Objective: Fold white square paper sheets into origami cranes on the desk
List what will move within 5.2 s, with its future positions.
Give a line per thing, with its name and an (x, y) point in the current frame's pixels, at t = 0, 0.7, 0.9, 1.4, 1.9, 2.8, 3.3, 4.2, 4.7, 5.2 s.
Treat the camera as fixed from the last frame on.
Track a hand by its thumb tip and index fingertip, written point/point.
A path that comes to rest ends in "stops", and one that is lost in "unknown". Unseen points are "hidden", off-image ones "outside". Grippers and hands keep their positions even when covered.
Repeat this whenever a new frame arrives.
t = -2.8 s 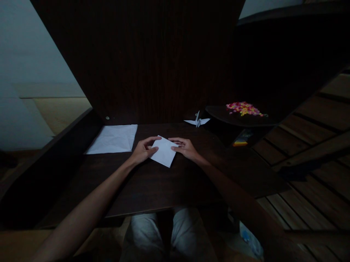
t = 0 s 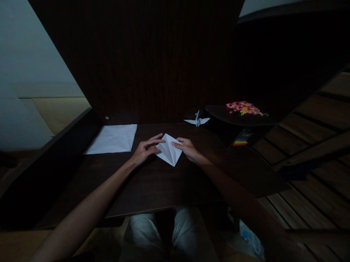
partly folded white origami paper: (170, 150) (170, 153) (169, 154) (166, 156) (161, 145) (162, 141) (160, 140) (162, 148) (166, 145) (166, 149)
left hand: (160, 150)/(164, 142) (163, 161)/(166, 157) (165, 159)/(165, 157) (166, 154)/(162, 137) (159, 142)/(155, 140) (165, 149)/(163, 143) (158, 143)/(156, 137) (163, 148)/(162, 143) (155, 142)/(164, 142) (165, 149)/(165, 142)
right hand: (171, 144)/(172, 144) (170, 147)/(172, 146) (169, 150)/(172, 148) (166, 154)/(170, 150) (166, 157)/(165, 152) (173, 149)/(167, 147) (169, 151)/(169, 149) (170, 147)/(170, 146) (173, 142)/(174, 141) (169, 148)/(169, 143)

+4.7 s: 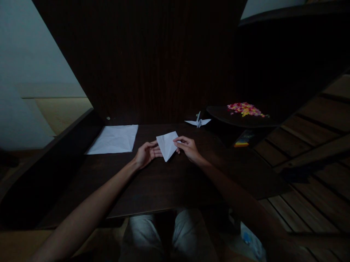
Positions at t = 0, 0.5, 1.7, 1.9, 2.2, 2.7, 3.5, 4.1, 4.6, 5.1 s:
partly folded white origami paper: (167, 146) (167, 150) (166, 151) (166, 149) (167, 148) (167, 153) (167, 157) (167, 157) stops
left hand: (156, 143)/(165, 142) (166, 150)/(166, 143) (166, 152)/(165, 146) (167, 153)/(165, 143) (168, 156)/(165, 143) (167, 152)/(162, 142) (166, 149)/(166, 146) (165, 148)/(165, 145) (166, 152)/(165, 143) (165, 147)/(164, 144)
right hand: (174, 143)/(175, 141) (170, 149)/(170, 143) (170, 147)/(170, 144) (169, 150)/(168, 146) (169, 151)/(169, 142) (169, 150)/(166, 144) (168, 153)/(165, 145) (169, 149)/(168, 144) (168, 156)/(169, 145) (171, 147)/(170, 146)

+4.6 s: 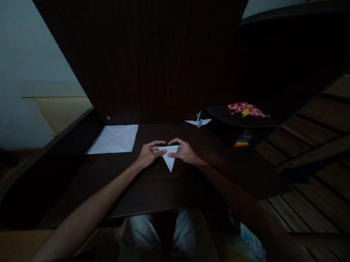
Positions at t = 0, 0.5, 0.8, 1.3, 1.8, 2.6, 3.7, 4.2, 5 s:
left hand: (167, 152)/(165, 143) (165, 147)/(165, 143) (165, 147)/(162, 140) (165, 147)/(163, 141) (164, 146)/(163, 146) (167, 150)/(164, 147) (163, 150)/(163, 141) (160, 150)/(162, 147) (159, 164)/(158, 157)
right hand: (168, 156)/(169, 145) (171, 147)/(171, 146) (171, 146)/(172, 141) (170, 148)/(169, 142) (170, 148)/(170, 146) (170, 147)/(171, 146) (177, 143)/(175, 143) (175, 149)/(173, 146) (174, 164)/(169, 153)

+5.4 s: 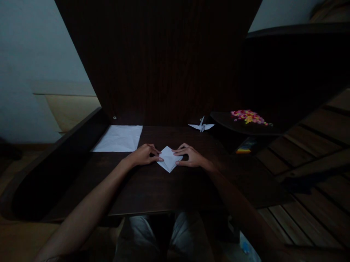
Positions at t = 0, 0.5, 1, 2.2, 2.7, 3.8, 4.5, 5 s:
left hand: (162, 160)/(163, 159) (163, 161)/(167, 150) (164, 157)/(167, 148) (164, 155)/(168, 145) (166, 157)/(168, 148) (172, 161)/(171, 152) (172, 166)/(172, 152) (173, 168)/(172, 151)
right hand: (176, 165)/(172, 156) (177, 165)/(171, 153) (176, 162)/(171, 152) (175, 152)/(177, 151) (172, 155)/(177, 150) (179, 154)/(176, 146) (181, 150)/(177, 147) (174, 154)/(170, 150)

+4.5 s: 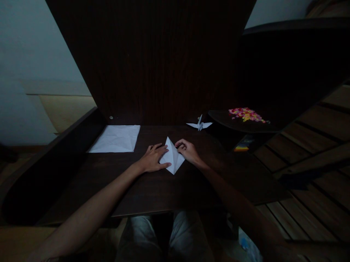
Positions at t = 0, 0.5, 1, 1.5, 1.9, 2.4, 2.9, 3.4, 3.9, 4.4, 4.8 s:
partly folded white origami paper: (172, 156) (170, 157) (171, 159) (168, 156) (164, 149) (161, 147) (163, 146) (166, 148) (168, 159) (170, 163) (167, 156)
left hand: (170, 166)/(170, 151) (171, 167)/(170, 150) (169, 167)/(172, 156) (161, 161)/(169, 154) (159, 154)/(165, 151) (163, 156)/(165, 144) (159, 151)/(164, 145) (164, 148)/(162, 140) (168, 152)/(166, 155) (169, 157)/(168, 159) (164, 152)/(164, 146)
right hand: (179, 149)/(175, 146) (172, 154)/(168, 150) (173, 155)/(166, 147) (177, 150)/(171, 145) (178, 149)/(174, 148) (177, 146)/(174, 146) (179, 143)/(177, 138) (173, 147)/(172, 144) (172, 150)/(171, 150) (172, 149)/(172, 151) (171, 155)/(169, 146)

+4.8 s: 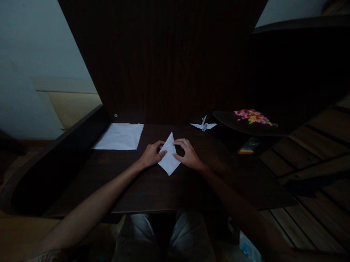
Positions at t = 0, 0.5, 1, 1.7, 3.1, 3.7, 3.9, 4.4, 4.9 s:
left hand: (167, 152)/(167, 145) (166, 169)/(166, 159) (165, 163)/(166, 157) (165, 150)/(167, 148) (167, 155)/(166, 145) (169, 159)/(170, 149) (169, 158)/(171, 148) (172, 166)/(170, 148) (170, 164)/(169, 153)
right hand: (174, 154)/(172, 146) (174, 156)/(170, 155) (175, 156)/(169, 154) (173, 156)/(173, 151) (175, 152)/(175, 146) (179, 153)/(174, 144) (175, 155)/(171, 148) (174, 156)/(168, 147) (175, 155)/(171, 148)

